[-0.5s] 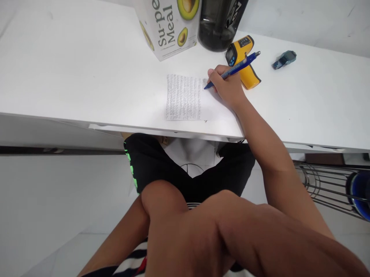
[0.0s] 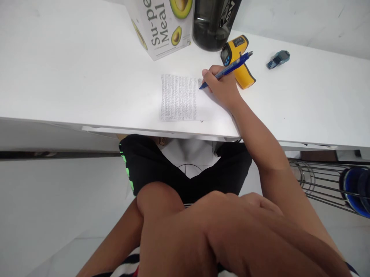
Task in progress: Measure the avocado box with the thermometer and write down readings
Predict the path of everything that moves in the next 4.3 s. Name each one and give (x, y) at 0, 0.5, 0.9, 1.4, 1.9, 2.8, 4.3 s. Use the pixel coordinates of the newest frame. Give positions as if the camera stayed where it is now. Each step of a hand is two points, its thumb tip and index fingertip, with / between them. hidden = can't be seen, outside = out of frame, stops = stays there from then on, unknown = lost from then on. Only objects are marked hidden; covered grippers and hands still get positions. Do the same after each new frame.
right hand: (201, 70)/(209, 85) (199, 68)/(209, 82) (202, 70)/(211, 84) (204, 73)/(210, 87) (203, 72)/(208, 86) (201, 71)/(208, 83) (200, 61)/(204, 84)

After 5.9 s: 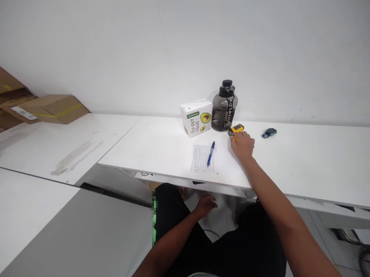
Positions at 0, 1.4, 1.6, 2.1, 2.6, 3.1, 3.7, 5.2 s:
yellow infrared thermometer: (236, 132) (216, 134) (216, 134) (214, 125) (213, 125) (213, 123) (217, 122) (224, 120)
right hand: (232, 138)/(232, 136) (218, 146)/(216, 136) (219, 145)/(217, 133) (215, 134)/(215, 126) (217, 134)/(215, 126) (216, 133)/(216, 125) (213, 131)/(217, 127) (214, 129)/(220, 117)

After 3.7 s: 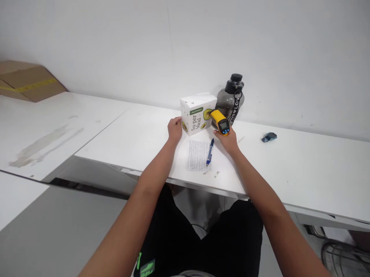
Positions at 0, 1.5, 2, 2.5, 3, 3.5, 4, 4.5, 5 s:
blue ballpoint pen: (210, 152) (210, 152) (210, 152) (210, 152) (210, 152) (200, 144) (212, 145) (227, 146) (226, 147)
yellow infrared thermometer: (220, 122) (231, 121) (233, 120) (248, 124) (244, 129) (242, 133) stops
left hand: (179, 121)/(183, 119) (179, 121)/(184, 119) (179, 121)/(183, 119) (180, 120)/(184, 119) (180, 120)/(176, 112) (179, 121)/(165, 109) (181, 121)/(168, 110) (181, 121)/(172, 112) (181, 123)/(176, 115)
right hand: (213, 130)/(218, 126) (216, 129)/(224, 116) (218, 128)/(232, 112) (240, 132)/(248, 126) (237, 135)/(239, 131) (215, 140)/(211, 139) unknown

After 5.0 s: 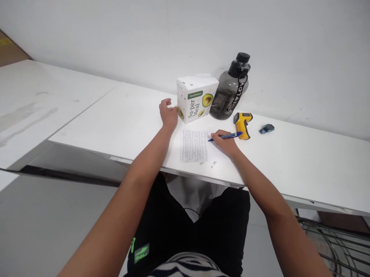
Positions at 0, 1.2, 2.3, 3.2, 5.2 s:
blue ballpoint pen: (225, 137) (226, 137) (207, 141) stops
yellow infrared thermometer: (242, 123) (242, 123) (242, 123) (262, 105) (223, 104)
left hand: (176, 108)/(171, 100) (176, 109)/(177, 107) (175, 110)/(177, 107) (174, 110)/(178, 108) (169, 151)/(169, 144)
right hand: (210, 134)/(215, 141) (212, 133)/(216, 141) (222, 129)/(221, 119) (241, 116)/(247, 109) (205, 113)/(212, 111)

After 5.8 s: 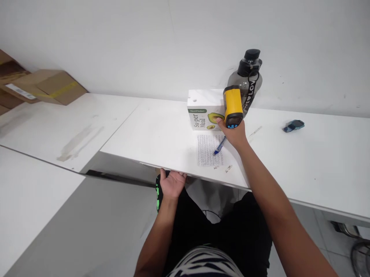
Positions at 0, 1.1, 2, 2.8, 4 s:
yellow infrared thermometer: (233, 107) (237, 111) (241, 184) (277, 171) (266, 170)
white avocado Super Meal box: (206, 111) (210, 117) (206, 182) (187, 169) (186, 168)
left hand: (163, 164)/(174, 158) (206, 127)/(185, 109) (190, 166)/(172, 141) (175, 151)/(156, 141) (173, 151)/(160, 140)
right hand: (215, 118)/(223, 113) (223, 123)/(228, 117) (239, 207)/(243, 193) (252, 180)/(253, 167) (244, 181)/(244, 169)

